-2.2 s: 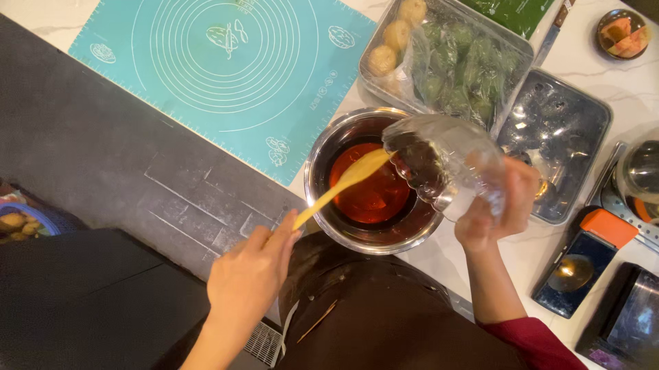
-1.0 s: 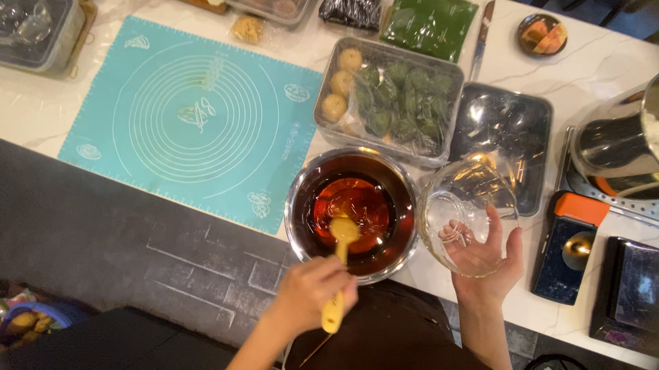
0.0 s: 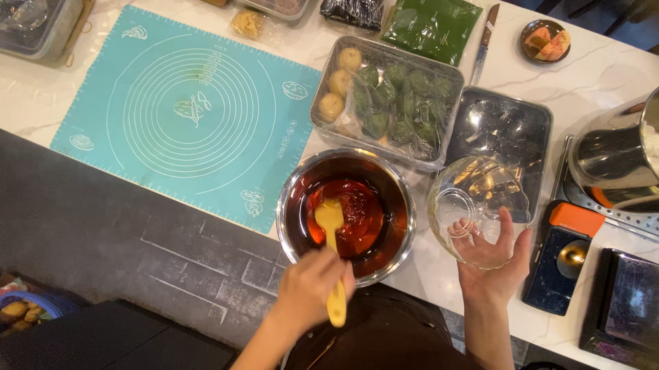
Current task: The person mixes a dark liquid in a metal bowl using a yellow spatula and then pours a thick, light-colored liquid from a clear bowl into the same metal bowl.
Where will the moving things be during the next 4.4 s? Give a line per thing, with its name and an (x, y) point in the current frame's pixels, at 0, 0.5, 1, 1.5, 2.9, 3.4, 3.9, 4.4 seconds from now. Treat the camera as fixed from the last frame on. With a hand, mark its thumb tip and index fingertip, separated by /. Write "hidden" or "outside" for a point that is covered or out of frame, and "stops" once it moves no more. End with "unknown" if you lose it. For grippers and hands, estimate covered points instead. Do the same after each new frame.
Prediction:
yellow spatula: (333, 261) (357, 261) (336, 262) (356, 266) (321, 284) (320, 275) (315, 262) (321, 270)
clear scalloped glass bowl: (479, 212) (502, 194) (506, 196) (522, 184) (424, 174) (408, 183) (402, 190) (406, 190)
left hand: (350, 266)/(343, 270) (365, 264)/(357, 270) (351, 262)/(343, 269) (365, 269)/(358, 271) (325, 290)/(327, 292) (314, 284)/(321, 283) (297, 270)/(309, 269) (303, 276)/(313, 276)
right hand: (530, 232)/(500, 209) (556, 222)/(525, 198) (557, 226)/(527, 202) (572, 214)/(538, 196) (484, 200)/(466, 166) (467, 205)/(457, 172) (464, 210)/(452, 176) (463, 214)/(460, 180)

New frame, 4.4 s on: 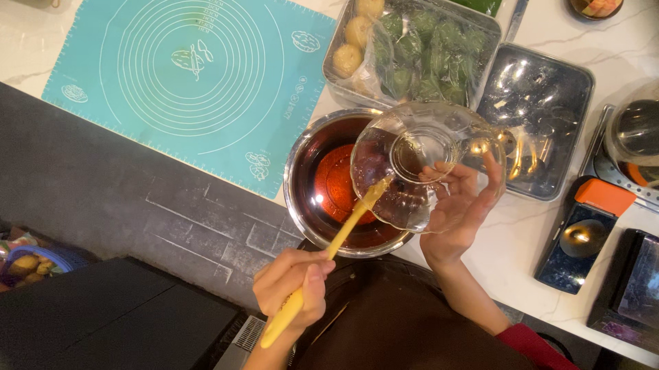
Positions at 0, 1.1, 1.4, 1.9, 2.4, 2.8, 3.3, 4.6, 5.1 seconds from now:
yellow spatula: (332, 252) (276, 240) (308, 249) (283, 223) (288, 200) (278, 179) (270, 225) (265, 194) (277, 176)
clear scalloped glass bowl: (426, 166) (416, 163) (417, 157) (404, 152) (393, 167) (387, 172) (392, 151) (392, 159) (390, 163)
left hand: (312, 258)/(323, 257) (225, 252)/(250, 255) (256, 306)/(272, 289) (208, 242)/(245, 244) (254, 178)/(278, 196) (227, 138)/(254, 166) (196, 226)/(236, 231) (220, 159)/(254, 188) (252, 134)/(276, 164)
right hand: (491, 196)/(489, 157) (446, 216)/(474, 175) (464, 187)/(483, 147) (448, 185)/(470, 138) (427, 215)/(442, 172) (429, 222)/(442, 181) (436, 193)/(453, 148) (443, 211)/(461, 166) (440, 214)/(452, 169)

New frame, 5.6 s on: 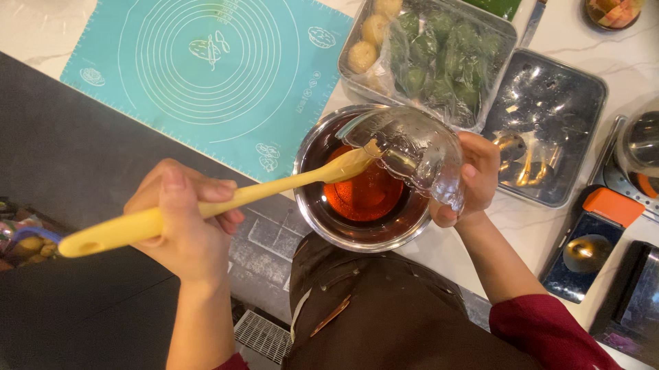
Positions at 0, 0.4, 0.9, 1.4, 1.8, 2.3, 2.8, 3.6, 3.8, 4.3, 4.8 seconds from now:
yellow spatula: (252, 193) (269, 200) (301, 211) (317, 240) (302, 242) (279, 234) (376, 265) (383, 275) (366, 258) (366, 274) (338, 241)
clear scalloped glass bowl: (405, 154) (400, 165) (401, 156) (406, 152) (434, 137) (445, 135) (452, 152) (470, 157) (476, 155) (466, 154) (461, 205)
left hand: (172, 171)/(217, 194) (221, 174)/(253, 193) (270, 181)/(290, 202) (313, 239)/(316, 249) (275, 250)/(289, 252) (216, 266)/(249, 259) (397, 273)/(372, 275) (407, 273)/(379, 283) (401, 260)/(380, 273) (406, 274)/(384, 282) (381, 262)/(365, 256)
right hand: (453, 214)/(475, 167) (437, 218)/(457, 182) (434, 210)/(456, 172) (444, 212)/(472, 169) (489, 186)/(512, 138) (517, 157)/(519, 121) (531, 170)/(514, 130) (547, 168)/(503, 142) (555, 161)/(507, 141) (532, 143)/(479, 139) (509, 180)/(459, 172)

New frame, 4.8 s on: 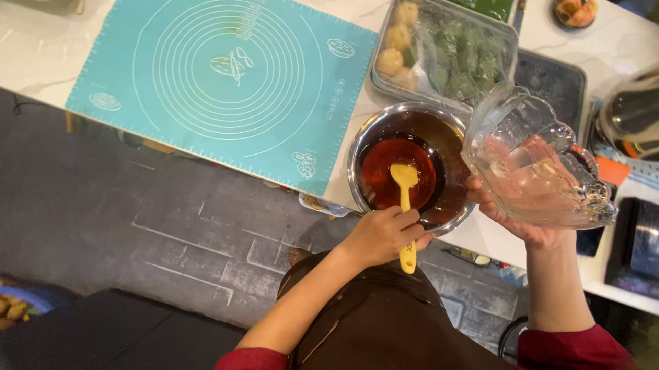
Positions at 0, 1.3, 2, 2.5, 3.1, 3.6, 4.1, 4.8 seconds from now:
yellow spatula: (406, 216) hidden (422, 193) (422, 193) (422, 193) (439, 168) (417, 191) (416, 210)
clear scalloped glass bowl: (535, 159) (219, 32) outside stops
left hand: (428, 238)/(413, 235) (206, 207)/(193, 179) (178, 163)/(177, 136) (186, 173)/(193, 152) (362, 266)/(394, 246) (436, 197)/(423, 186) (407, 211)/(404, 210) (406, 219)/(403, 218)
right hand: (544, 143)/(501, 141) (249, 13)/(255, 22) outside (351, 91)/(290, 40) (544, 250)/(515, 247) (462, 190)/(479, 170) (466, 180)/(485, 168) (464, 179)/(475, 166)

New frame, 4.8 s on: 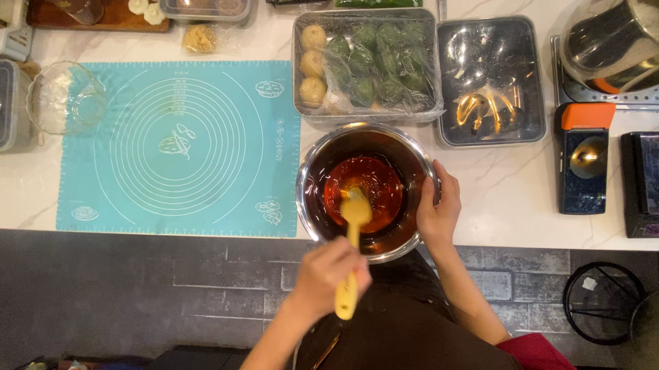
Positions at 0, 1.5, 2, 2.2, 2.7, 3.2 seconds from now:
yellow spatula: (351, 255) (361, 232) (357, 257) (342, 219) (357, 258) (350, 220)
left hand: (363, 252)/(358, 254) (374, 251)/(369, 250) (369, 249)/(365, 251) (358, 232)/(354, 234) (360, 249)/(355, 255) (360, 235)/(354, 239)

